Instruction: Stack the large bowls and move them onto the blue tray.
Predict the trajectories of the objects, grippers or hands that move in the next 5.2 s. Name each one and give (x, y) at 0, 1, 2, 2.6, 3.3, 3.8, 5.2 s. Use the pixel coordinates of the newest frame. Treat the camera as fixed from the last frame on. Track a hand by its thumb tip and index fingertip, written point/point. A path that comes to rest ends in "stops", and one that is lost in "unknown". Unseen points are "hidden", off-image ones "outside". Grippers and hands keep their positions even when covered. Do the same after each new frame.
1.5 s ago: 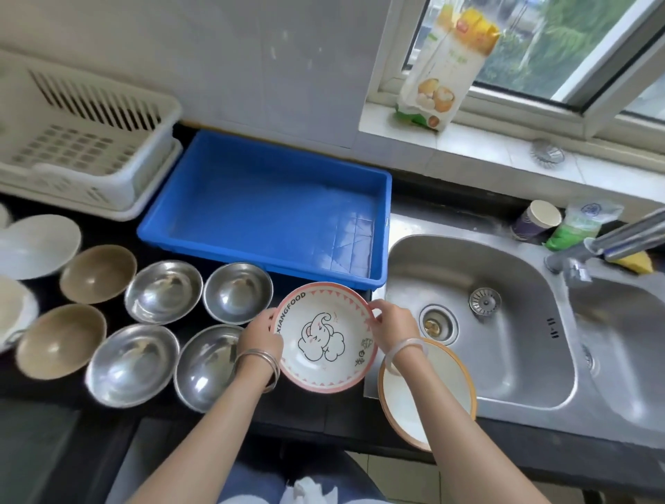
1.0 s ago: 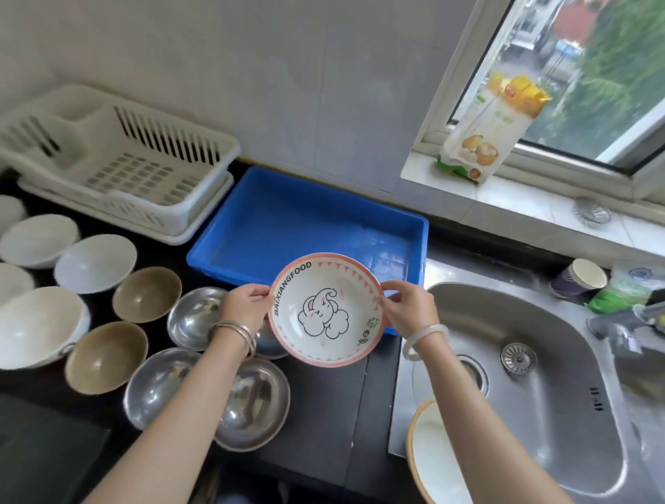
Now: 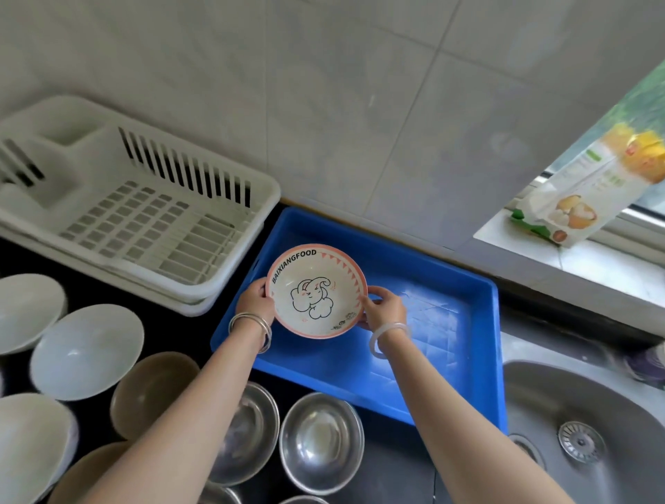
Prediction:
pink-rimmed cartoon bowl: (316, 291) (315, 269) (293, 251) stops
orange-rimmed large bowl: outside outside outside outside (437, 388) (332, 269) (318, 261)
left hand: (271, 300)/(285, 284) (281, 290)/(285, 278) outside/(517, 503) outside (384, 377)/(377, 362) (292, 273)/(284, 262) (277, 337)/(274, 322)
right hand: (362, 299)/(362, 292) (348, 291)/(353, 284) outside outside (484, 388)/(476, 378) (382, 272)/(373, 281) (376, 315)/(367, 306)

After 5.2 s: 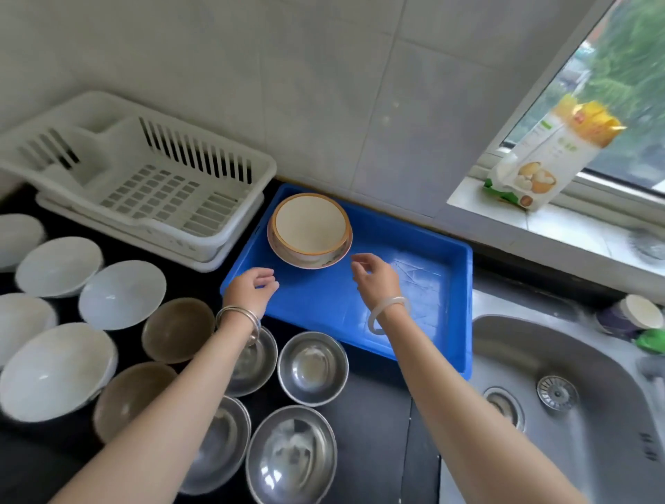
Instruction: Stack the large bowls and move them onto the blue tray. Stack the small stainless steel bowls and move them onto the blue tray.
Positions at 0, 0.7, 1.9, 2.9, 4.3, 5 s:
small stainless steel bowl: (313, 368) (313, 371) (327, 419) (353, 339) (383, 242) (381, 245)
small stainless steel bowl: (291, 456) (295, 461) (293, 414) (349, 380) (375, 271) (379, 269)
left hand: (274, 283)/(272, 273) (271, 412)/(287, 401) (293, 402)/(292, 391) (317, 326)/(315, 325) (360, 257)/(360, 253) (357, 276)/(349, 267)
right hand: (356, 264)/(350, 259) (346, 375)/(338, 383) (361, 404)/(359, 411) (382, 331)/(379, 327) (399, 258)/(400, 256) (408, 269)/(400, 269)

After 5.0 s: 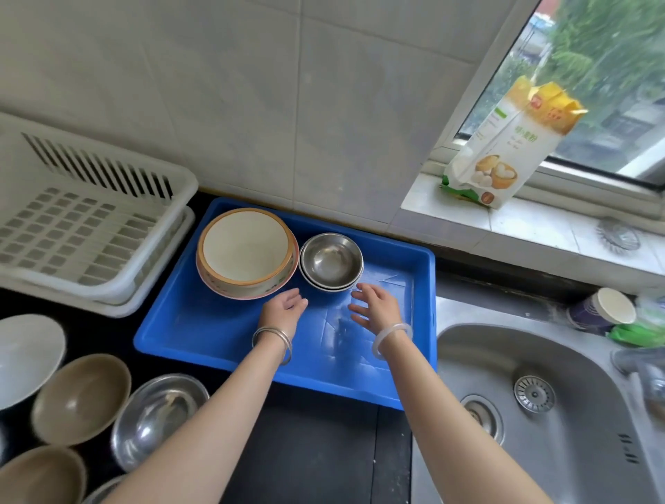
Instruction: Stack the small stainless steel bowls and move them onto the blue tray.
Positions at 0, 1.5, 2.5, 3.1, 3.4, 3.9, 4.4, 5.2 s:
small stainless steel bowl: (156, 419) (206, 422) (212, 446) (282, 353) (331, 284) (337, 252) (334, 256) (333, 256)
small stainless steel bowl: (104, 492) (189, 478) (223, 482) (283, 394) (328, 320) (335, 280) stops
left hand: (304, 301)/(297, 289) (119, 464)/(134, 451) (170, 446)/(173, 431) (243, 336)/(243, 334) (295, 274)/(299, 266) (310, 260)/(312, 244) (317, 264)/(307, 245) (244, 340)/(245, 323)
right hand: (362, 287)/(354, 287) (244, 417)/(237, 414) (245, 439)/(243, 431) (321, 360)/(313, 364) (364, 292)/(360, 290) (369, 255)/(362, 256) (362, 263)/(358, 256) (326, 317)/(317, 315)

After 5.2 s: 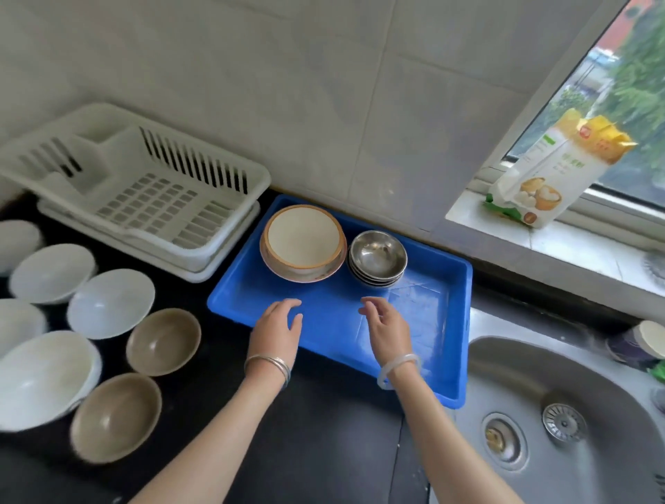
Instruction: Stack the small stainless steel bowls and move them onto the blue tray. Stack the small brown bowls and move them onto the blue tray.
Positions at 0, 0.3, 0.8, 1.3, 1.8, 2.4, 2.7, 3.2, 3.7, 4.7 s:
small brown bowl: (163, 341) (163, 341) (165, 344) (146, 395) (156, 411) (233, 333) (345, 310) (419, 312) (426, 289) (430, 278)
small brown bowl: (115, 418) (115, 418) (133, 411) (174, 432) (179, 440) (248, 365) (347, 342) (412, 340) (418, 312) (425, 299)
left hand: (297, 312)/(298, 299) (174, 396)/(168, 374) (93, 456)/(65, 430) (109, 429)/(121, 411) (118, 433)/(125, 415) (198, 338)/(201, 335) (315, 311)/(317, 303) (396, 314)/(394, 306) (407, 297)/(405, 289) (400, 293)/(400, 288)
right hand: (369, 303)/(360, 302) (250, 349)/(241, 350) (194, 344)/(198, 333) (185, 371)/(182, 366) (187, 391)/(194, 370) (269, 322)/(268, 313) (372, 316)/(369, 311) (431, 338)/(428, 326) (433, 314)/(434, 305) (438, 303)/(448, 301)

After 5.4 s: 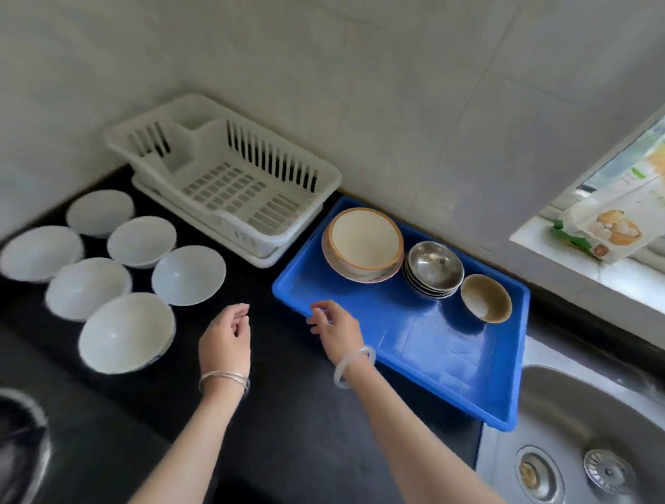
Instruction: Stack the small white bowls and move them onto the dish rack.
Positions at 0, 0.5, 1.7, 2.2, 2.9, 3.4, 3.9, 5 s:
small white bowl: (188, 274) (193, 276) (137, 333) (140, 333) (192, 175) (219, 155) (229, 162) (218, 155)
white bowl with dark markings: (127, 333) (129, 334) hidden hidden (200, 207) (224, 178) (234, 184) (221, 177)
left hand: (242, 318)/(247, 306) (103, 373)/(83, 344) (100, 360)/(94, 347) (95, 361)/(92, 343) (142, 182)/(139, 172) (184, 160)/(190, 154) (198, 166)/(206, 160) (182, 148)/(189, 149)
right hand: (317, 310)/(309, 308) (212, 291)/(215, 287) (166, 316)/(160, 320) (159, 323)/(156, 310) (215, 175)/(215, 167) (236, 155)/(238, 155) (242, 152)/(246, 159) (225, 144)/(232, 146)

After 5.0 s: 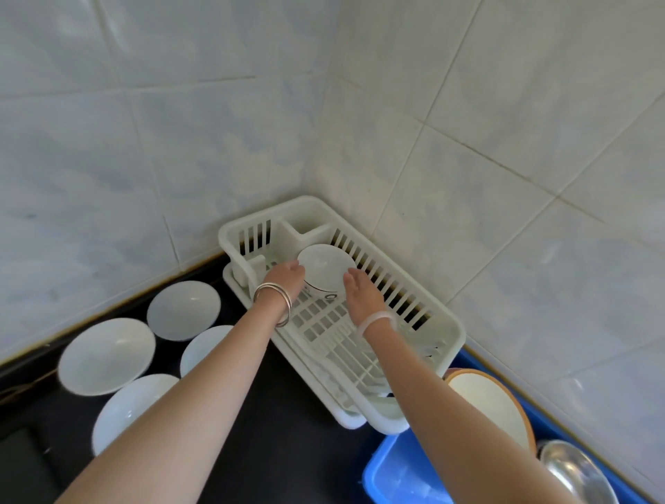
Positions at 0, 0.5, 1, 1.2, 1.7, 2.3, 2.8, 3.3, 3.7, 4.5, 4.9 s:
small white bowl: (204, 348) (204, 348) (217, 363) (213, 360) (133, 426) (144, 423) (242, 333) (373, 310) (386, 322) (386, 324) (378, 327)
small white bowl: (129, 408) (129, 408) (147, 421) (148, 421) (149, 463) (151, 465) (245, 378) (373, 343) (383, 352) (382, 353) (377, 355)
left hand: (300, 264)/(301, 260) (183, 410)/(174, 379) (116, 458)/(89, 426) (115, 458)/(102, 422) (97, 442)/(103, 426) (117, 453)/(115, 423) (216, 351)/(216, 326) (347, 317)/(355, 303) (363, 327)/(363, 316) (359, 315)/(368, 315) (326, 297)/(326, 289)
right hand: (348, 272)/(349, 267) (275, 363)/(266, 372) (250, 374)/(243, 377) (251, 371)/(240, 380) (195, 410)/(182, 420) (181, 421)/(176, 390) (285, 295)/(272, 317) (405, 277)/(393, 307) (407, 286)/(406, 309) (406, 307)/(412, 326) (384, 298)/(375, 310)

